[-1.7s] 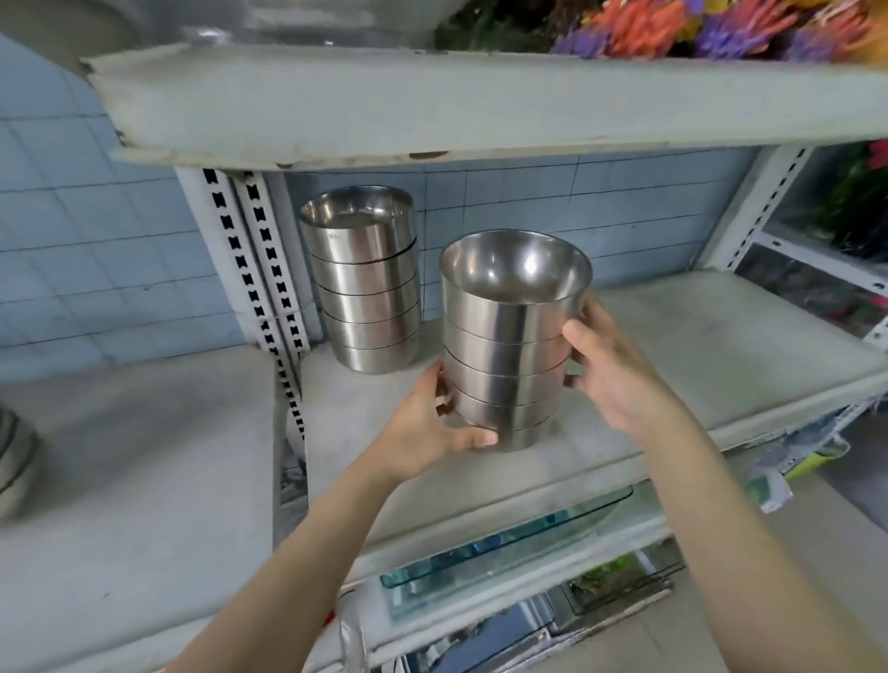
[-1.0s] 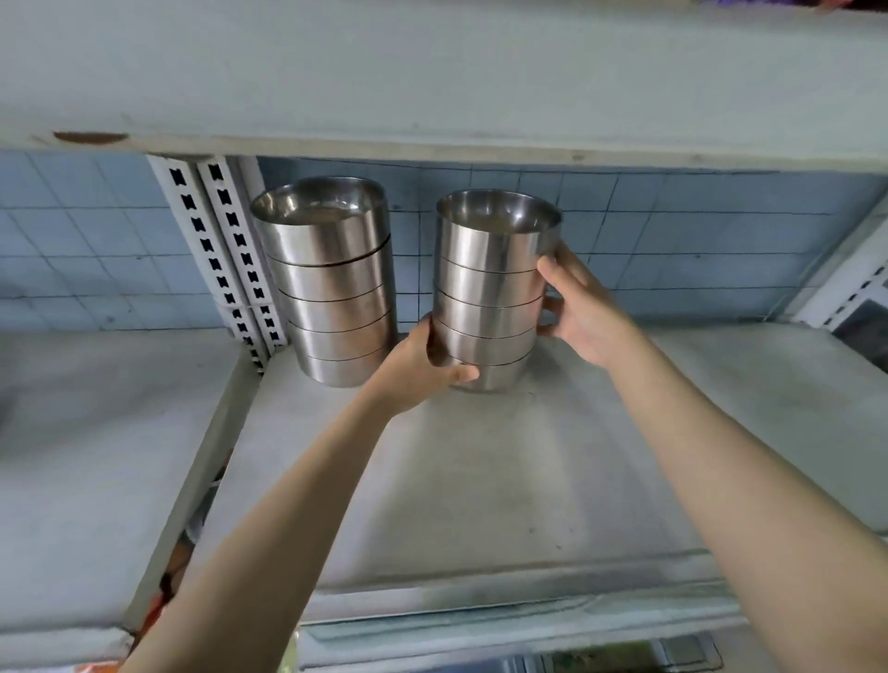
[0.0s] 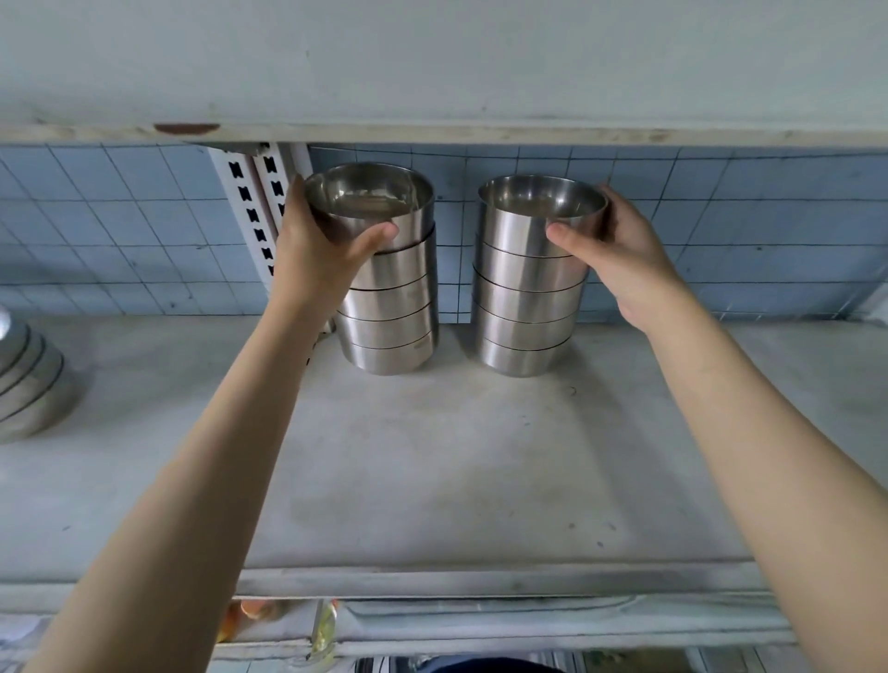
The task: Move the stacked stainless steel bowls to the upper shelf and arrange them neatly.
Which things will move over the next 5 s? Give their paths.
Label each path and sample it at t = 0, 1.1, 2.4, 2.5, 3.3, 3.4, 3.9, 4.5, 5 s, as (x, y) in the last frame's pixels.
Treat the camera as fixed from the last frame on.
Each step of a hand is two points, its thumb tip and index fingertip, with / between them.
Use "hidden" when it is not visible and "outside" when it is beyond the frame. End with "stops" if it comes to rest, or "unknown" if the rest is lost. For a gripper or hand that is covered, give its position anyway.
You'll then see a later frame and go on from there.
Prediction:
short stack of rounded steel bowls: hidden hidden outside outside outside outside outside outside (668, 516)
left hand: (392, 224)/(327, 181) (290, 368)/(276, 312) outside outside outside outside outside outside (601, 627)/(609, 473)
right hand: (545, 226)/(561, 200) (482, 343)/(500, 316) outside outside outside outside unknown

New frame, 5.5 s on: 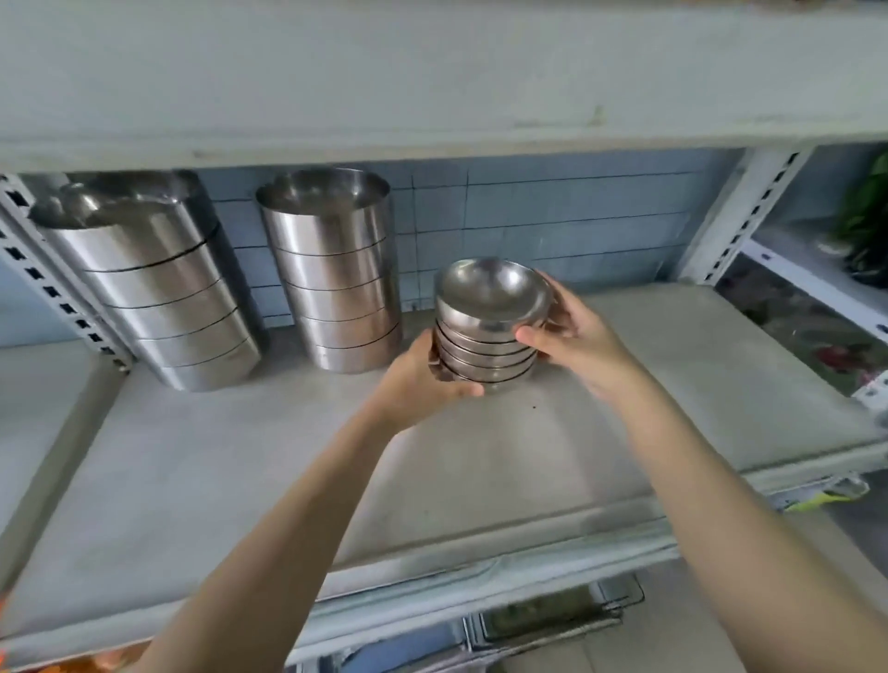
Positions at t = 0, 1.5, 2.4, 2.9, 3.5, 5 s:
short stack of rounded steel bowls: (490, 322) (479, 286) stops
left hand: (483, 395)/(456, 341) (483, 333)/(444, 298) (484, 299)/(448, 277) (480, 311)/(447, 292) (77, 622)/(64, 549) outside
right hand: (514, 338)/(525, 276) (503, 294)/(504, 234) (508, 291)/(504, 233) (510, 288)/(524, 218) (277, 491)/(285, 427) outside

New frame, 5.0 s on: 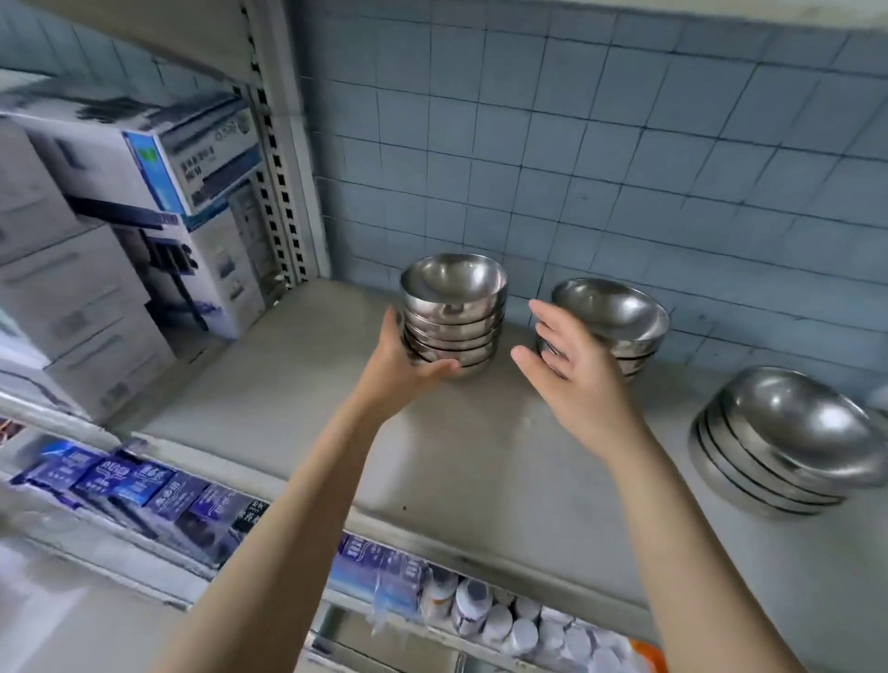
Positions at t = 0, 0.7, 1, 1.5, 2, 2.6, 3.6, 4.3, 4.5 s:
short stack of rounded steel bowls: (452, 314) (429, 360) (426, 362) (431, 361) (640, 461) hidden outside outside outside
left hand: (463, 368)/(411, 317) (424, 421)/(422, 351) (429, 426)/(419, 352) (419, 440)/(419, 372) (582, 543)/(574, 428) outside outside outside outside
right hand: (512, 353)/(523, 302) (442, 389)/(493, 315) (432, 383)/(490, 306) (458, 391)/(487, 323) (672, 507)/(728, 414) unknown

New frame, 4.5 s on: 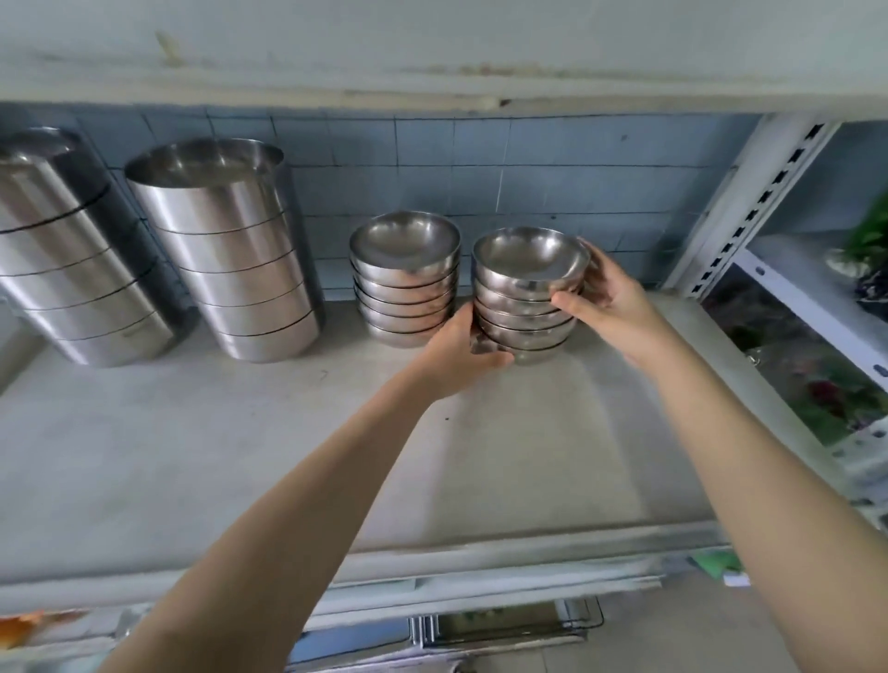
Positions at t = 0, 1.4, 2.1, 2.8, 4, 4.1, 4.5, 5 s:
short stack of rounded steel bowls: (527, 291) (527, 272) stops
left hand: (510, 360)/(490, 314) (530, 301)/(490, 259) (537, 288)/(491, 268) (521, 337)/(477, 297) outside outside outside outside
right hand: (545, 299)/(566, 243) (553, 274)/(560, 222) (555, 270)/(564, 216) (572, 293)/(616, 231) outside outside outside outside

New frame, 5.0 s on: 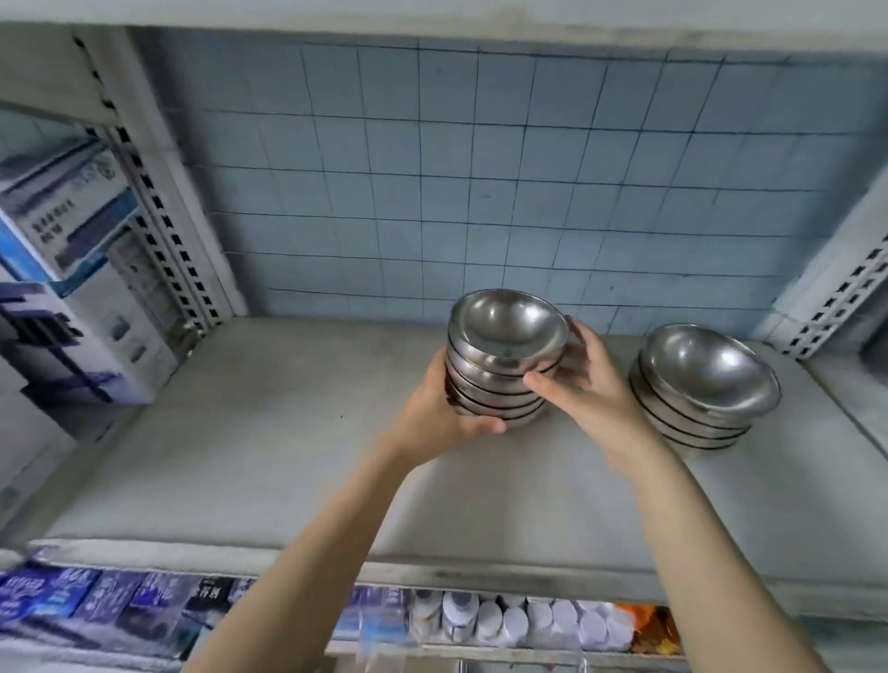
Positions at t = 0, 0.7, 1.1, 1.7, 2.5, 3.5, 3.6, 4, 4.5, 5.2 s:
short stack of rounded steel bowls: (502, 355) (486, 401) (709, 462) outside outside outside outside outside outside outside
left hand: (499, 434)/(472, 355) (471, 500)/(448, 398) (684, 589)/(620, 423) outside outside outside outside outside outside outside
right hand: (521, 377)/(550, 316) (527, 438)/(550, 368) (875, 558)/(839, 427) outside outside outside outside outside outside outside

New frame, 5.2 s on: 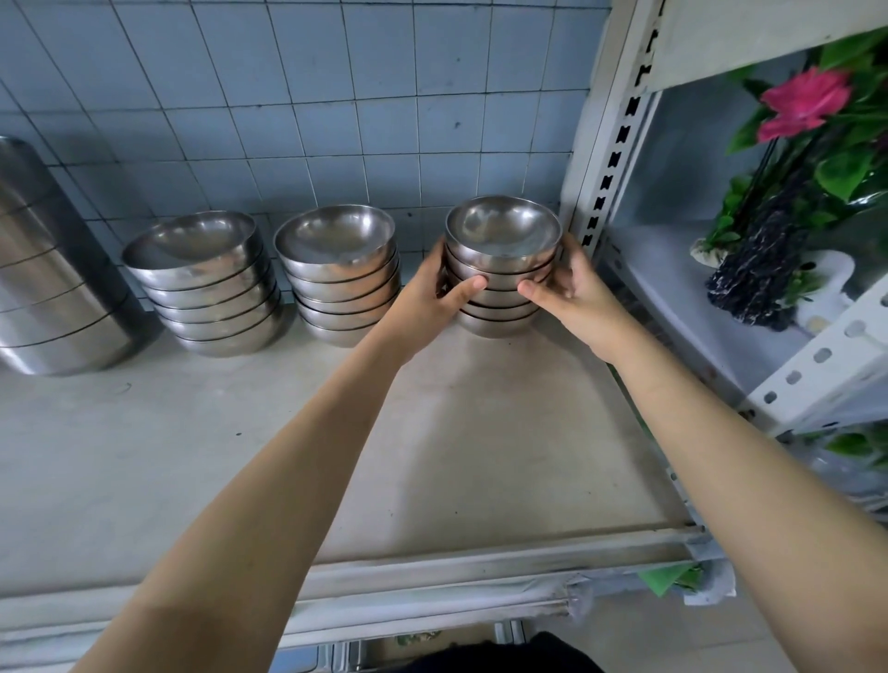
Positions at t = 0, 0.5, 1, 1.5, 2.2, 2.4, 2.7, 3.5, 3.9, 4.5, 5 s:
left hand: (486, 278)/(469, 242) (491, 256)/(453, 216) (492, 256)/(441, 230) (332, 441)/(337, 396) outside unknown
right hand: (515, 288)/(540, 231) (533, 247)/(550, 205) (530, 242)/(561, 202) (464, 456)/(495, 393) outside outside outside outside outside outside outside

